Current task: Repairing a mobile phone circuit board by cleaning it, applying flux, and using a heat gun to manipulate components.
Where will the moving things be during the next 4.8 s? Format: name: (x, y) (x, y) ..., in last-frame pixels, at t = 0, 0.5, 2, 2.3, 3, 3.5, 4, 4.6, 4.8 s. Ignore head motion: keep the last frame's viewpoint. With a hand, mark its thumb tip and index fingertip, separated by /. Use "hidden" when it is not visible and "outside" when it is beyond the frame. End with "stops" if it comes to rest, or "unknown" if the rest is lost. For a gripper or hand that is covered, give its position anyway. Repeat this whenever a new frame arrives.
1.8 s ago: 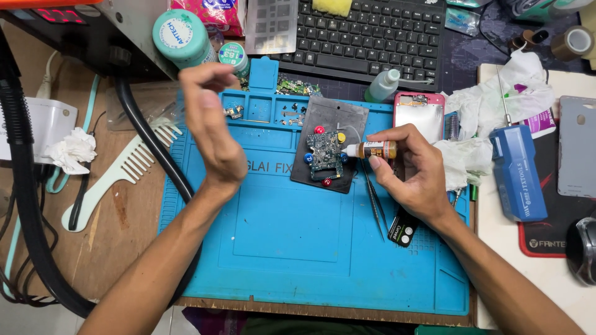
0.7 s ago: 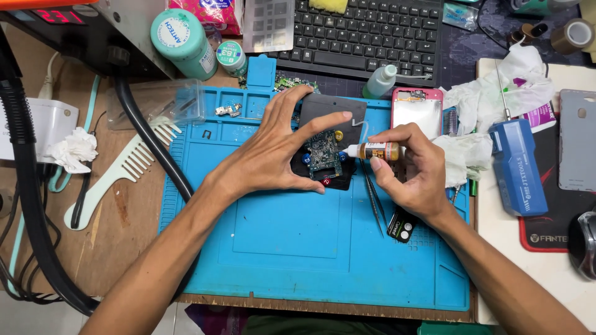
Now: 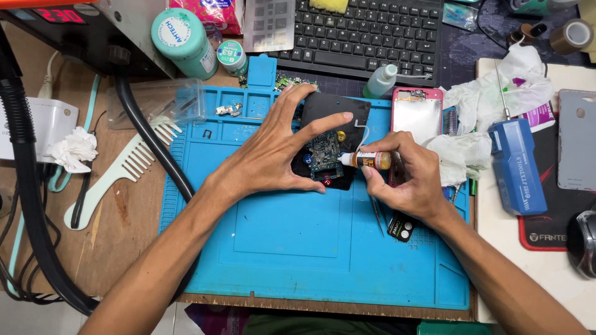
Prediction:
small amber flux bottle with white nozzle: (369, 160) (365, 162) (365, 162) (366, 162) (367, 161) (370, 160) (384, 136) (485, 69) (463, 73)
left hand: (330, 191)/(345, 120) (331, 192)/(342, 117) (330, 192)/(342, 119) (330, 192)/(342, 119) (329, 192)/(340, 114) (330, 193)/(339, 113) (329, 196)/(342, 107) (403, 188)/(405, 154) (434, 180)/(436, 160)
right hand: (366, 166)/(368, 151) (362, 170)/(365, 153) (363, 169)/(365, 156) (364, 170)/(367, 153) (364, 168)/(368, 153) (366, 167)/(371, 149) (380, 148)/(393, 118) (476, 77)/(495, 67) (453, 79)/(472, 67)

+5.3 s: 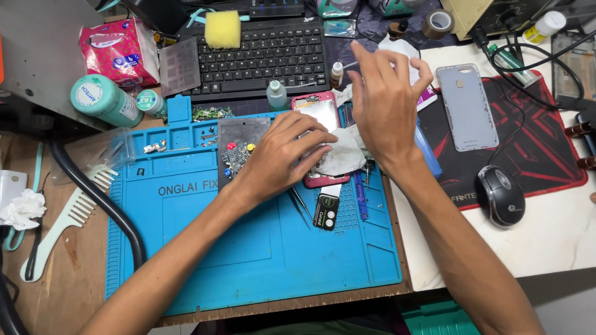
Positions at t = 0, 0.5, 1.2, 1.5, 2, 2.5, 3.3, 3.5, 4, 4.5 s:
black metal tweezers: (299, 203) (299, 203) (289, 162) (200, 150) (115, 151) (138, 154) (227, 127) (245, 127) (268, 127) (262, 136)
black hot air gun with hose: outside outside outside outside outside outside outside outside (0, 148) (16, 140)
left hand: (330, 147)/(334, 140) (269, 134)/(263, 142) (124, 146)/(147, 165) (48, 141)/(77, 148) outside outside outside outside outside outside
right hand: (351, 72)/(353, 46) (292, 166)/(301, 164) (294, 185)/(294, 180) (192, 166)/(190, 160) (108, 154)/(113, 144) (134, 157)/(134, 152) (225, 130)/(224, 123) (245, 127)/(245, 121) (264, 133)/(268, 122) (253, 150)/(254, 135)

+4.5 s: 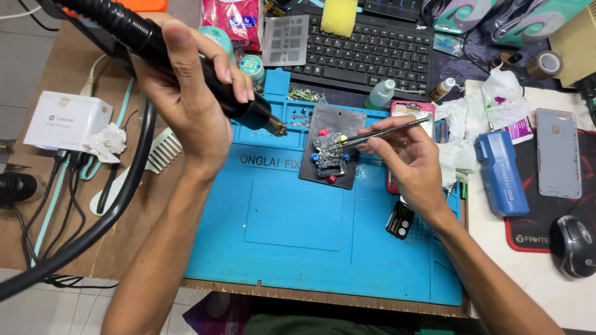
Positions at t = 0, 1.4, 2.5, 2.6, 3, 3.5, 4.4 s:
black metal tweezers: (384, 132) (284, 112) (283, 111) (283, 110) (282, 110) (282, 110) (294, 110)
black hot air gun with hose: (203, 76) (161, 91) stops
left hand: (181, 30)/(203, 56) (157, 42)/(168, 72) stops
right hand: (372, 143)/(374, 129) (278, 119)/(281, 114) (277, 118)/(281, 114) (277, 117)/(281, 113) (276, 118)/(279, 113) (275, 118)/(277, 112) (289, 115)/(290, 112)

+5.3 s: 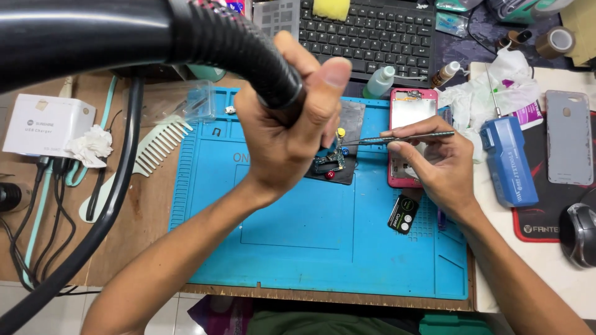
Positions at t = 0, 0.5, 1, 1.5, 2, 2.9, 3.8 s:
black hot air gun with hose: (296, 112) (323, 97) (326, 92) (329, 93) (325, 91) (329, 90) (334, 92)
left hand: (341, 73)/(317, 100) (381, 65)/(347, 102) (383, 59)/(343, 90) (386, 67)/(348, 92) (380, 57)/(343, 91) (385, 55)/(345, 92) (391, 60)/(348, 98)

